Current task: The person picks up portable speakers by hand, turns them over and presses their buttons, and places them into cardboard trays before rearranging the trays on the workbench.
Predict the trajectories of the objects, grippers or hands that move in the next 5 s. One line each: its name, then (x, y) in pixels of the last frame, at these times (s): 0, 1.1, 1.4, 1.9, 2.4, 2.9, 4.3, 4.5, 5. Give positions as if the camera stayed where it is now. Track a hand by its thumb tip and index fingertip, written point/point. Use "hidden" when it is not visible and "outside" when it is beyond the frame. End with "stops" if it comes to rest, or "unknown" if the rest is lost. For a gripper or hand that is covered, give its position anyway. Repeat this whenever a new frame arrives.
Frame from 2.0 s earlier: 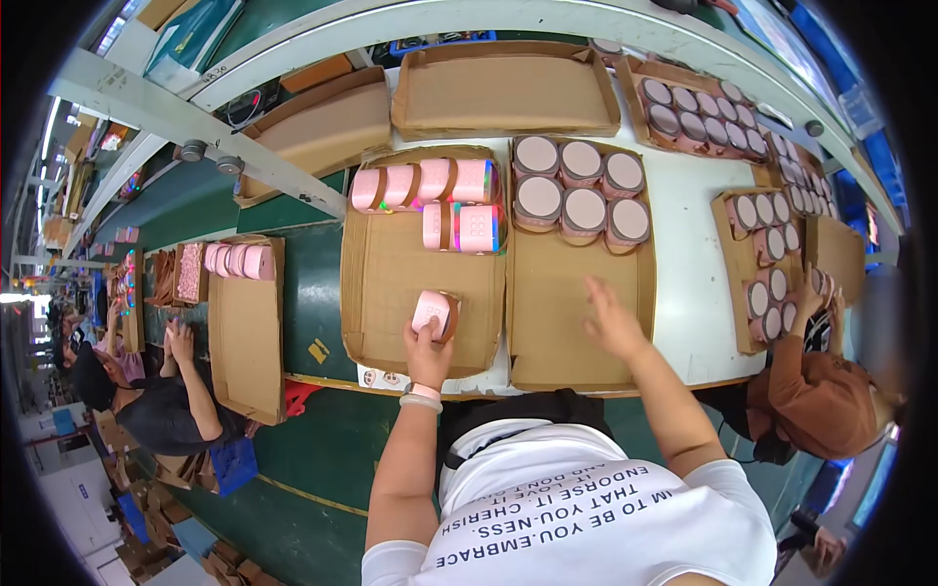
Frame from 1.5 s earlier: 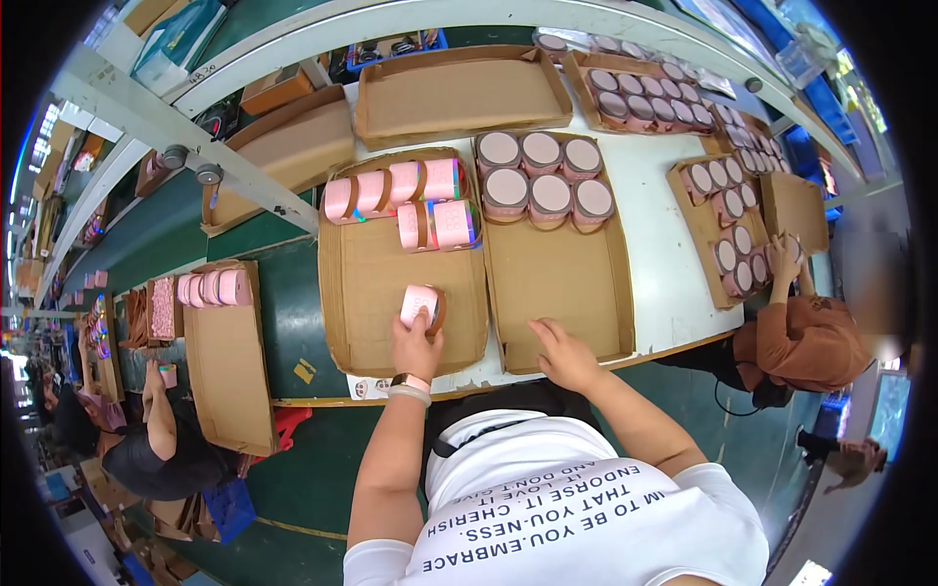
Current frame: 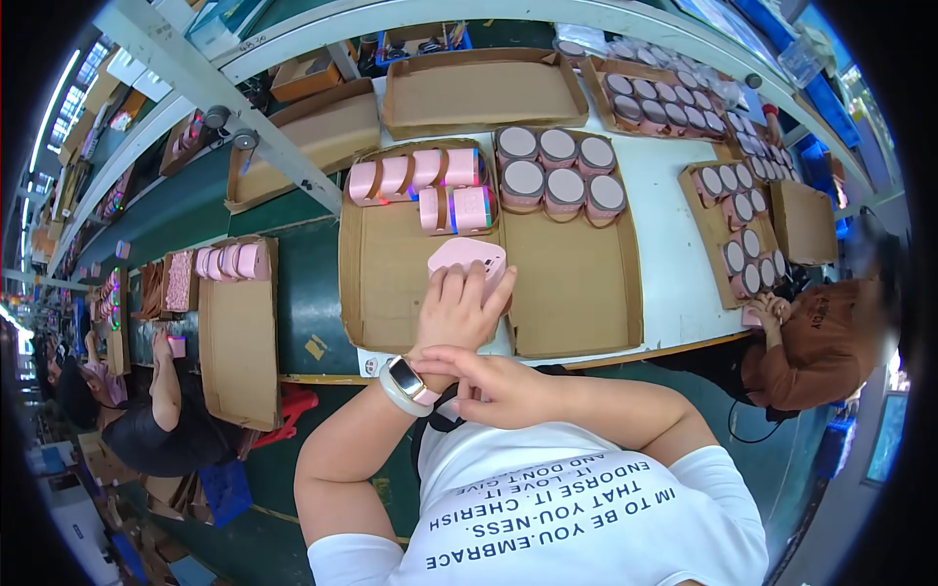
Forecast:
pink portable speaker with brown strap: (467, 267) (442, 281) (445, 286) (453, 290) (649, 236) (844, 441) (543, 272) (527, 235) (528, 225)
pink portable speaker with brown strap: (435, 208) (435, 208) (435, 208) (435, 208) (435, 208) (447, 202) (461, 291) (451, 302) (486, 284)
left hand: (484, 303)/(507, 266) (423, 304)/(431, 278) (411, 322)/(440, 288) (473, 327)/(414, 289) (466, 329)/(427, 286) (468, 224)/(442, 178) (422, 324)/(440, 293) (417, 335)/(434, 305) (511, 310)/(473, 277)
right hand: (462, 406)/(424, 351) (524, 310)/(518, 258) (481, 357)/(453, 333) (465, 334)/(489, 243) (617, 262)/(667, 229) unknown

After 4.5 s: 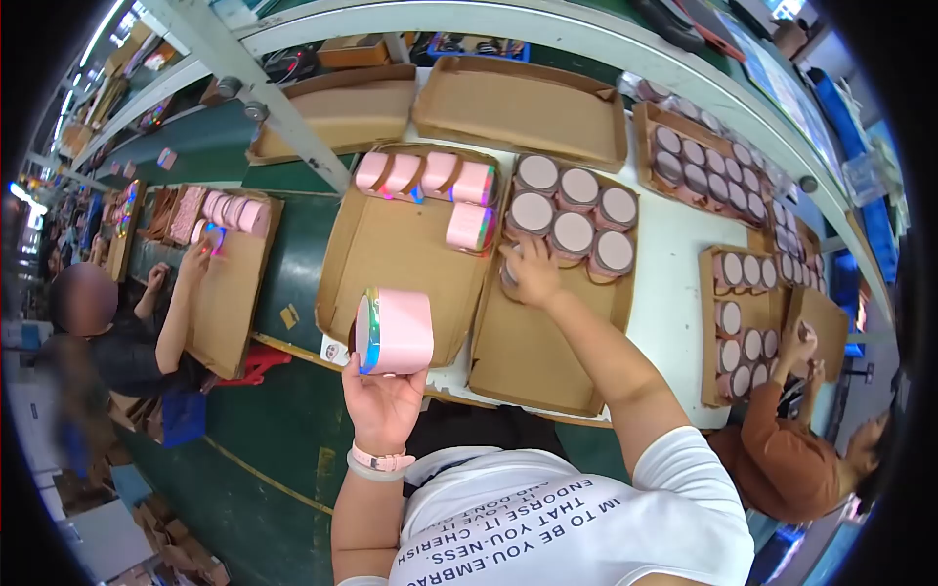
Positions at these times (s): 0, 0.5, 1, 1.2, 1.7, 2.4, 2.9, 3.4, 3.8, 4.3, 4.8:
pink portable speaker with brown strap: (394, 331) (435, 321) (539, 371) (563, 413) (753, 459) (663, 359) (577, 311) (572, 278) stops
pink portable speaker with brown strap: (469, 227) (469, 227) (469, 227) (471, 223) (420, 269) (372, 279) (326, 344) (345, 349) (386, 323) (667, 248) (489, 289)
left hand: (353, 353)/(380, 328) (454, 355)/(420, 316) (486, 315)/(477, 271) (480, 257)/(475, 211) (389, 241)/(421, 238) (333, 281)/(377, 262) (279, 356)/(316, 321) (300, 359)/(329, 329) (406, 384)/(367, 331) (309, 356)/(273, 323) (124, 489)/(104, 370)
right hand: (506, 291)/(500, 252) (448, 344)/(452, 286) (544, 387)/(564, 343) (548, 436)/(587, 397) (717, 458)/(781, 481) (617, 381)/(684, 340) (562, 322)/(574, 275) (478, 301)/(502, 250) (407, 320)/(410, 267) (642, 275)/(731, 237) (479, 359)/(565, 256)

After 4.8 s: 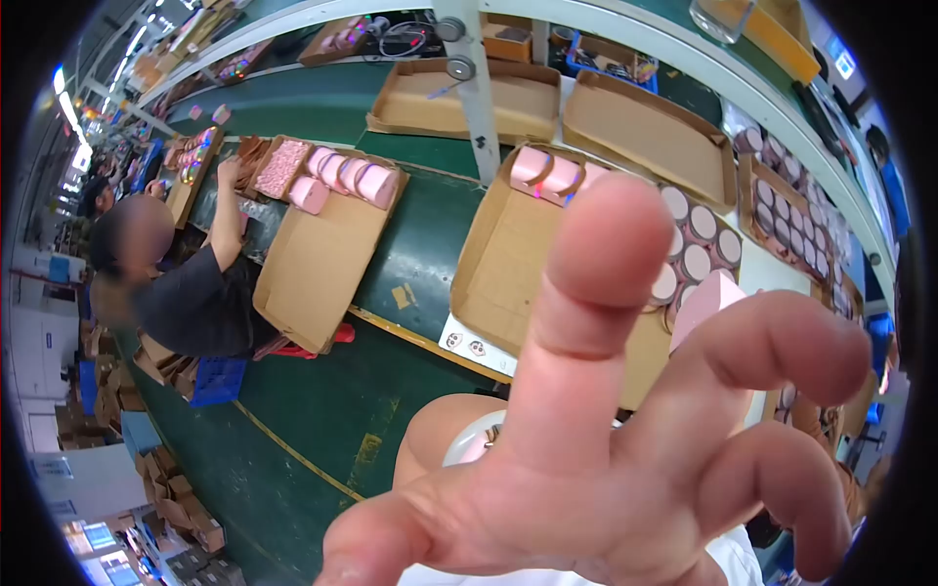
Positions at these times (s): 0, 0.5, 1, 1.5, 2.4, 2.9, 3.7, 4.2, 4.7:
pink portable speaker with brown strap: (709, 305) (715, 338) (700, 339) (864, 349) (715, 327) stops
pink portable speaker with brown strap: (531, 168) (531, 168) (531, 168) (531, 168) (533, 163) (540, 184) (659, 337) (707, 432) (692, 394)
pink portable speaker with brown strap: (563, 177) (563, 177) (563, 177) (563, 177) (563, 177) (563, 177) (563, 177) (567, 176) (524, 252)
left hand: (458, 577)/(631, 345) (537, 579)/(690, 403) (602, 567)/(738, 373) (485, 208)/(527, 160) (551, 207)/(529, 158) (523, 182)/(527, 183) (616, 370)/(629, 323) (583, 211)/(567, 162) (528, 278)/(531, 240)
right hand: (719, 359)/(757, 289) (715, 377)/(749, 316) (699, 376)/(731, 313) (864, 364)/(884, 364) (705, 348)/(719, 309) (673, 376)/(685, 347) (656, 361)/(677, 308) (696, 442)/(732, 429) (680, 414)/(724, 384)

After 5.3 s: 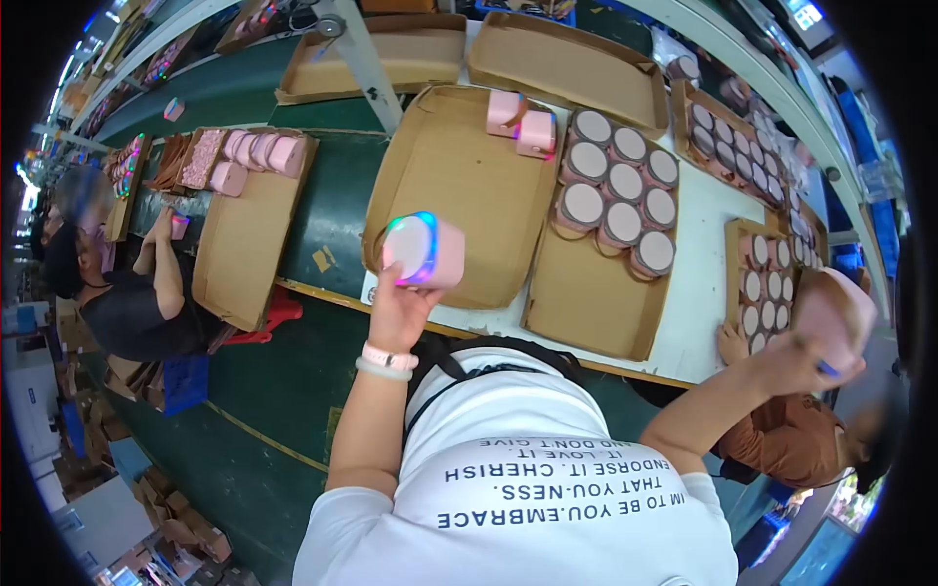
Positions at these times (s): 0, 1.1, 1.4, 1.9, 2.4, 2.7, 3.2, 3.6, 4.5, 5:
pink portable speaker with brown strap: (832, 319) (576, 254) stops
pink portable speaker with brown strap: (424, 251) (380, 309) (535, 253) (616, 335) (631, 342) (805, 329) (836, 237) (603, 319) (614, 272) (614, 272)
pink portable speaker with brown strap: (506, 113) (506, 113) (506, 113) (506, 113) (503, 100) (461, 152) (405, 225) (370, 283) (599, 259) (814, 415)
left hand: (399, 261)/(412, 243) (369, 329)/(362, 309) (527, 295)/(544, 250) (509, 184)/(480, 143) (514, 124)/(505, 94) (435, 156)/(437, 143) (354, 263)/(391, 223) (351, 345)/(344, 270) (568, 317)/(583, 266) (543, 171)/(538, 127)
right hand: (828, 334)/(856, 346) (521, 305)/(526, 242) (548, 272)/(544, 235) (606, 355)/(652, 317) (613, 369)/(667, 331) (783, 344)/(837, 341) (823, 260)/(861, 244) (603, 342)/(594, 287) (615, 276)/(605, 238) (784, 408)/(808, 415)

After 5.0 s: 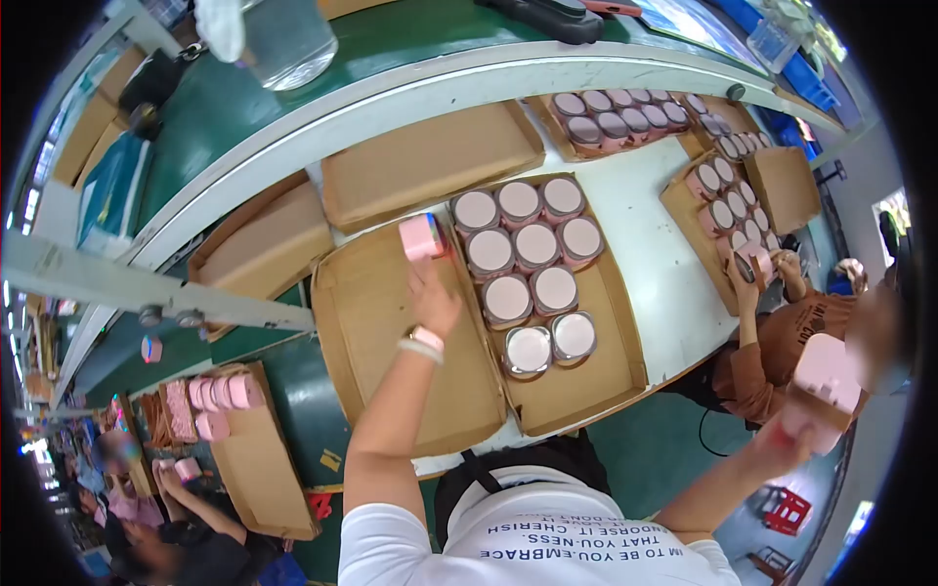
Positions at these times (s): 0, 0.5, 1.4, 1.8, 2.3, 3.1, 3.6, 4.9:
pink portable speaker with brown strap: (824, 384) (694, 435) (629, 377) (591, 283) (628, 319) hidden hidden hidden
pink portable speaker with brown strap: (421, 237) (430, 261) (381, 481) (388, 512) (473, 432) (542, 428) (589, 386) (731, 271)
left hand: (454, 294)/(423, 257) (411, 255)/(411, 244) (385, 533)/(349, 480) (427, 540)/(339, 529) (511, 462)/(464, 464) (555, 472)/(573, 446) (463, 453)/(446, 423) (430, 467)/(403, 446)
right hand: (786, 412)/(819, 384) (755, 446)/(771, 398) (632, 376)/(619, 327) (600, 303)/(577, 263) (510, 464)/(477, 380) (592, 422)/(538, 412) (646, 404)/(594, 363) (716, 327)/(774, 282)

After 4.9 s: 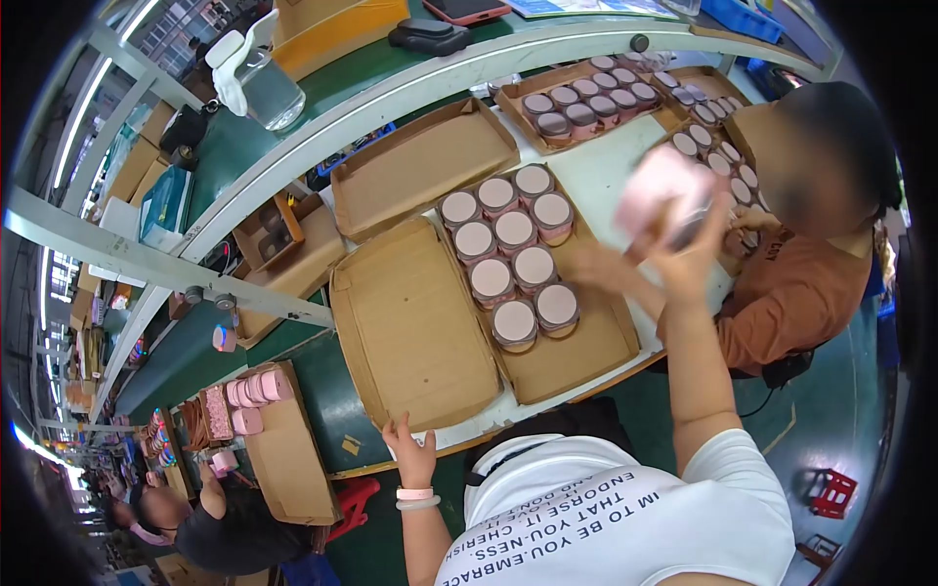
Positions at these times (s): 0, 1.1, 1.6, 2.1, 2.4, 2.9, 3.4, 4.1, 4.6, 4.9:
pink portable speaker with brown strap: (667, 201) (599, 276) (545, 262) (594, 240) (594, 240) (594, 240) (594, 240) (594, 240) (594, 240) hidden
shallow cardboard tray: (413, 325) (396, 352) (384, 410) (308, 503) (280, 494) (265, 486) (275, 441) (284, 429) stops
shallow cardboard tray with pink speakers: (281, 442) (281, 442) (281, 442) (281, 442) (305, 439) (348, 432) (352, 437) (422, 414) (431, 370) (418, 351)
left hand: (429, 434)/(403, 412) (377, 442)/(379, 428) (369, 495)/(366, 479) (330, 583)/(327, 566) (306, 578)/(302, 559) (290, 559)/(288, 543) (301, 510)/(302, 494) (431, 498)/(422, 487) (393, 462)/(376, 460) (384, 430)/(348, 436)
right hand: (638, 243)/(697, 191) (592, 307)/(566, 266) (516, 313)/(491, 291) (392, 411)/(381, 399) (313, 448)/(310, 441) (329, 415)/(332, 410) (369, 391)/(375, 389) (476, 360)/(481, 355) (504, 386)/(506, 373) (487, 380)/(487, 359)

